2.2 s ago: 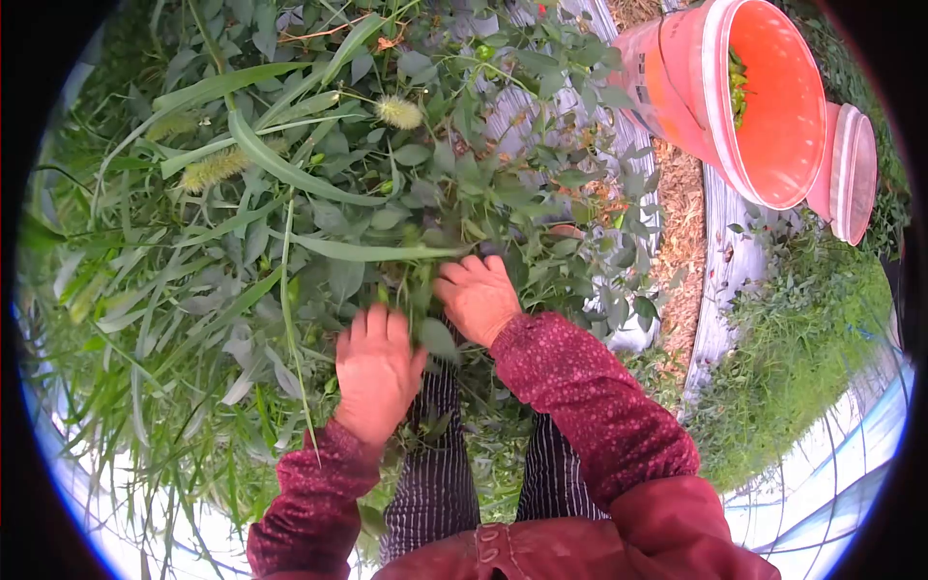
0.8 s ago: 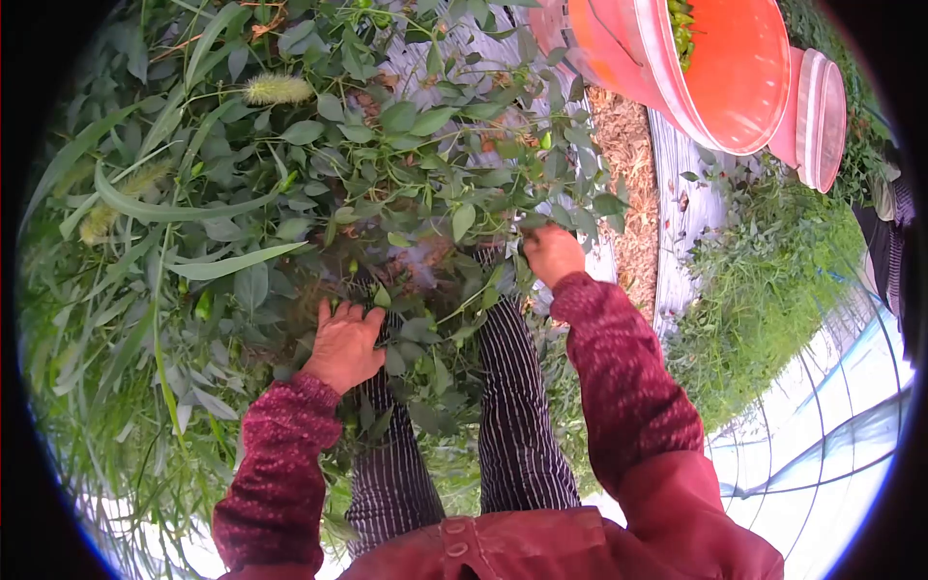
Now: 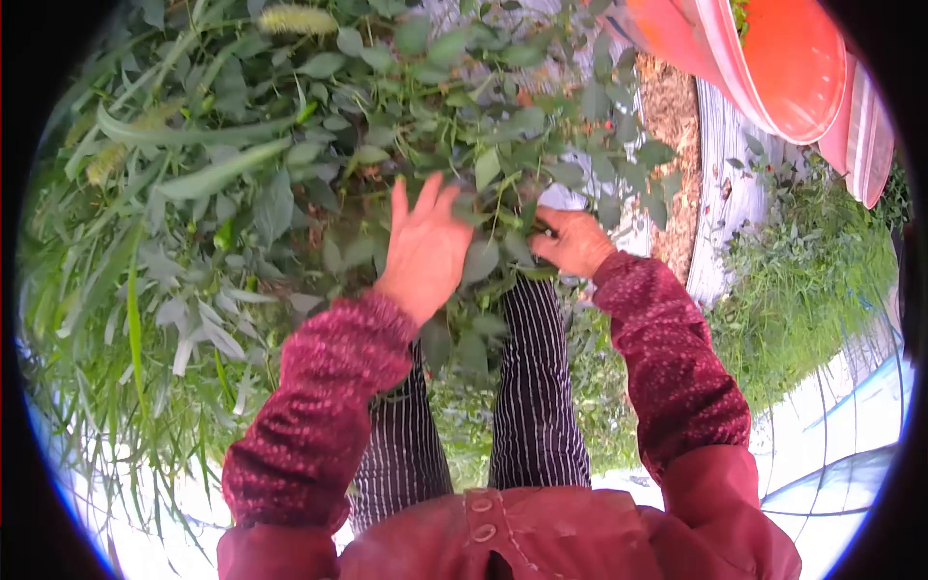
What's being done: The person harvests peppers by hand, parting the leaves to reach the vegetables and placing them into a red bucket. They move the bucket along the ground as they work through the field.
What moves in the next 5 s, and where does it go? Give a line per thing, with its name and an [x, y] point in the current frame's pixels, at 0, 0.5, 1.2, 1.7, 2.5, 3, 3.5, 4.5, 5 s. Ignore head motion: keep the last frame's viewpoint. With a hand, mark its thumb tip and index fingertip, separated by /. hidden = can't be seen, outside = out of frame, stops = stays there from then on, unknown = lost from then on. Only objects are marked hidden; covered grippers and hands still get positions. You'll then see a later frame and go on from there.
left hand: [448, 242]/[464, 207] [424, 331]/[425, 291] [532, 255]/[519, 252] [528, 272]/[526, 270] [525, 256]/[517, 246] [402, 127]/[395, 139] [427, 169]/[413, 130] [343, 333]/[346, 295] [276, 349]/[268, 332]
right hand: [535, 242]/[529, 218] [575, 272]/[581, 267] [548, 334]/[541, 341] [437, 150]/[431, 144] [453, 130]/[440, 115] [455, 163]/[439, 130] [440, 220]/[435, 183] [348, 289]/[329, 257] [339, 304]/[309, 278]

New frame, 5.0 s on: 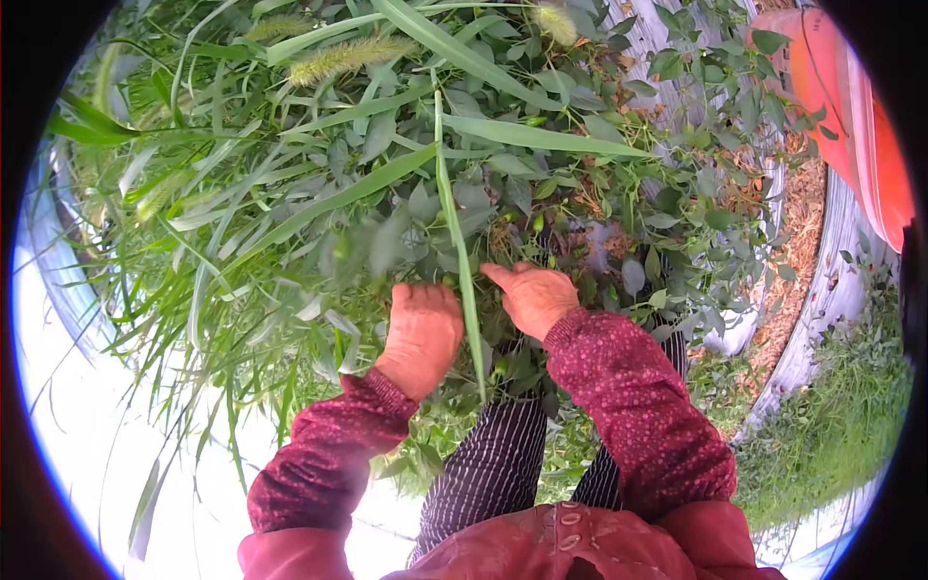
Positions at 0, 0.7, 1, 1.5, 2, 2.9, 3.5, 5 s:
left hand: [440, 319]/[436, 300] [398, 395]/[403, 365] [416, 425]/[403, 417] [388, 445]/[410, 416] [399, 246]/[409, 235] [402, 353]/[420, 325] [383, 230]/[386, 214] [385, 337]/[399, 310]
right hand: [512, 295]/[488, 262] [483, 349]/[470, 339] [491, 348]/[479, 340] [485, 358]/[470, 345] [480, 357]/[463, 339] [441, 343]/[432, 339] [430, 352]/[448, 356] [431, 309]/[417, 295]

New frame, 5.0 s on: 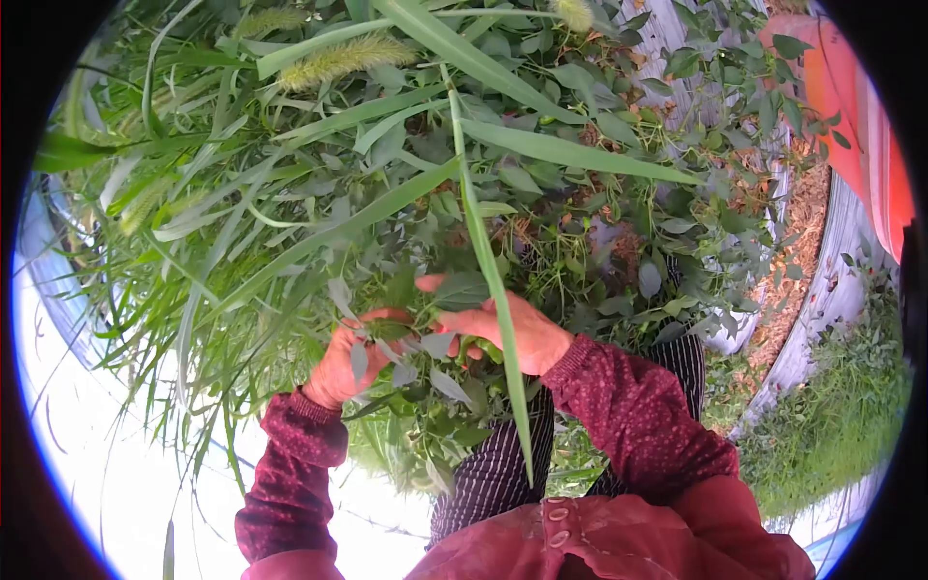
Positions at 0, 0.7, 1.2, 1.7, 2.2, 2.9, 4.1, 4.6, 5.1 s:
handful of mostly green peppers: hidden [447, 289] [441, 307] [436, 323] [435, 322] hidden [419, 333] [424, 331] [441, 327]
left hand: [391, 350]/[405, 321] [407, 360]/[423, 327] [386, 231]/[389, 220] [427, 279]/[429, 249] [341, 281]/[343, 270] [340, 288]/[360, 256] [339, 218]/[338, 209] [352, 216]/[344, 203] [346, 270]/[343, 261]
right hand: [444, 323]/[427, 306] [436, 294]/[428, 286] [421, 349]/[418, 343] [424, 344]/[428, 327] [429, 331]/[427, 328] [428, 354]/[430, 325] [421, 360]/[430, 337] [424, 360]/[434, 335] [438, 346]/[441, 318]

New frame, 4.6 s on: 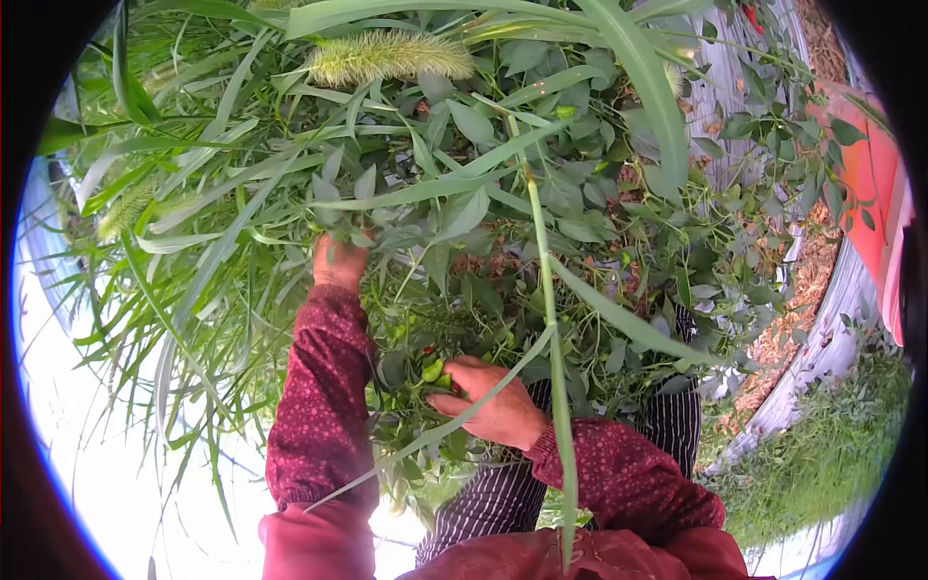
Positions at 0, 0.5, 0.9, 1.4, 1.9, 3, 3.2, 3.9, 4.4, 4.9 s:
handful of mostly green peppers: [435, 373] [456, 374] [645, 398] [801, 458] [824, 390] hidden hidden hidden hidden hidden
left hand: [361, 228]/[354, 213] [351, 290]/[348, 279] [362, 352]/[359, 325] [825, 539]/[820, 474] [849, 339]/[839, 325] [851, 170]/[834, 122] [556, 173]/[558, 89] [315, 319]/[337, 294] [342, 301]/[347, 295] [348, 326]/[362, 299]
right hand: [434, 404]/[445, 376] [452, 394]/[457, 364] [627, 406]/[620, 386] [811, 444]/[804, 429] [834, 378]/[831, 349] unknown

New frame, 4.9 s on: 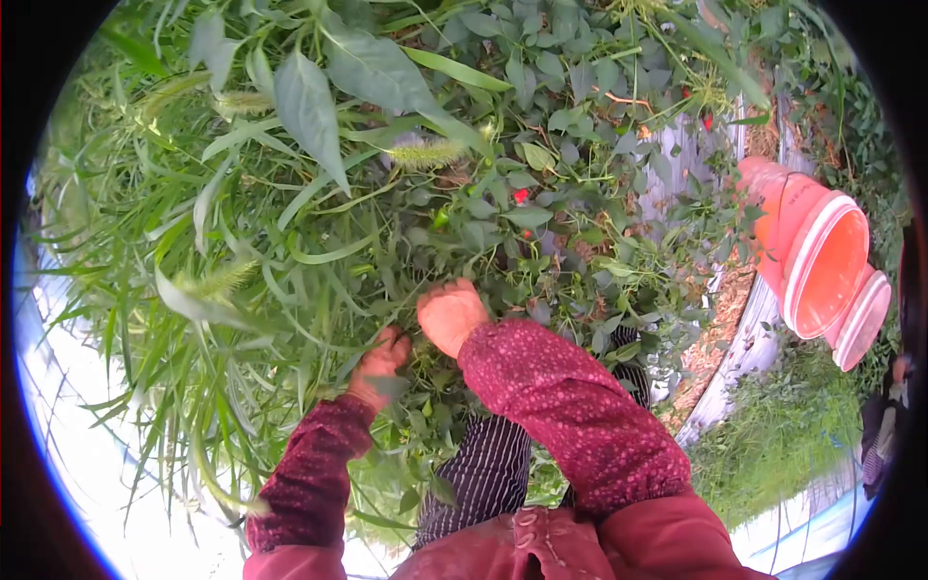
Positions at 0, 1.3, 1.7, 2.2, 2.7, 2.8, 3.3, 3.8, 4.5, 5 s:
left hand: [394, 361]/[406, 337] [502, 201]/[491, 189] [521, 273]/[517, 239] [506, 314]/[505, 284] [514, 303]/[515, 281] [525, 304]/[519, 282] [533, 328]/[522, 306] [600, 239]/[604, 210] [616, 196]/[615, 188] [610, 150]/[613, 136]
right hand: [430, 311]/[431, 307] [473, 342]/[454, 309] [599, 252]/[598, 234] [553, 314]/[542, 293] [553, 304]/[548, 293] [554, 301]/[550, 289] [541, 315]/[530, 306] [564, 299]/[561, 284] [638, 225]/[625, 204] [619, 245]/[618, 241]

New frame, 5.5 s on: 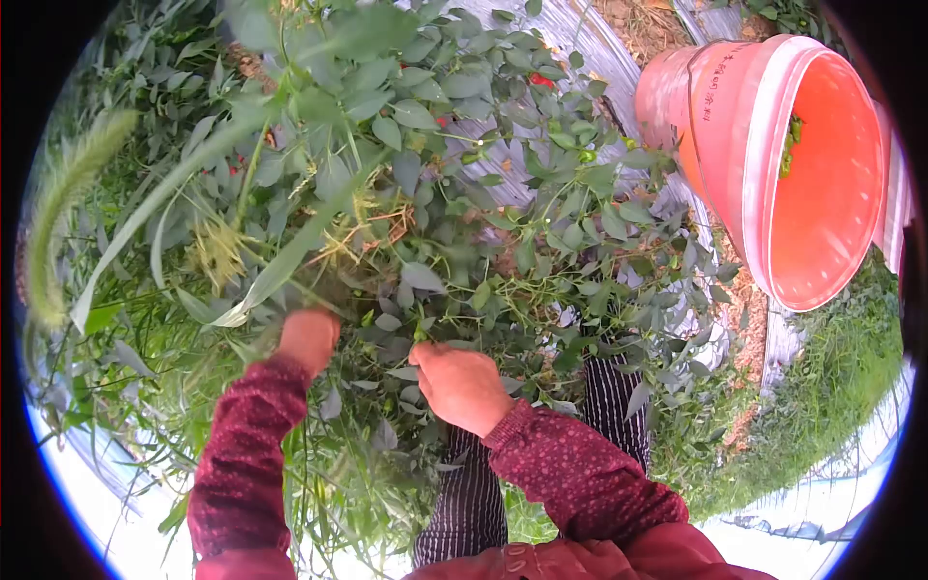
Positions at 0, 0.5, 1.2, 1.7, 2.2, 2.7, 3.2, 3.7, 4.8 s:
red pepper: hidden hidden [353, 356] [353, 356] [371, 353] [392, 350] [417, 346] hidden hidden
small bunch of green peppers: hidden hidden [331, 401] [292, 401] [307, 396] [309, 393] [311, 390] [210, 376] hidden
left hand: [329, 328]/[330, 326] [404, 271]/[405, 257] [318, 399]/[339, 383] [289, 411]/[308, 400] [312, 403]/[323, 393] [332, 367]/[344, 346] [308, 382]/[318, 359] [222, 354]/[219, 337] [403, 400]/[377, 355]
right hand: [425, 374]/[425, 361] [434, 390]/[430, 378] [427, 386]/[421, 373] [395, 373]/[390, 364] [347, 359]/[355, 346] [348, 381]/[361, 364] [409, 331]/[412, 339] [420, 409]/[414, 405] [397, 368]/[390, 335]

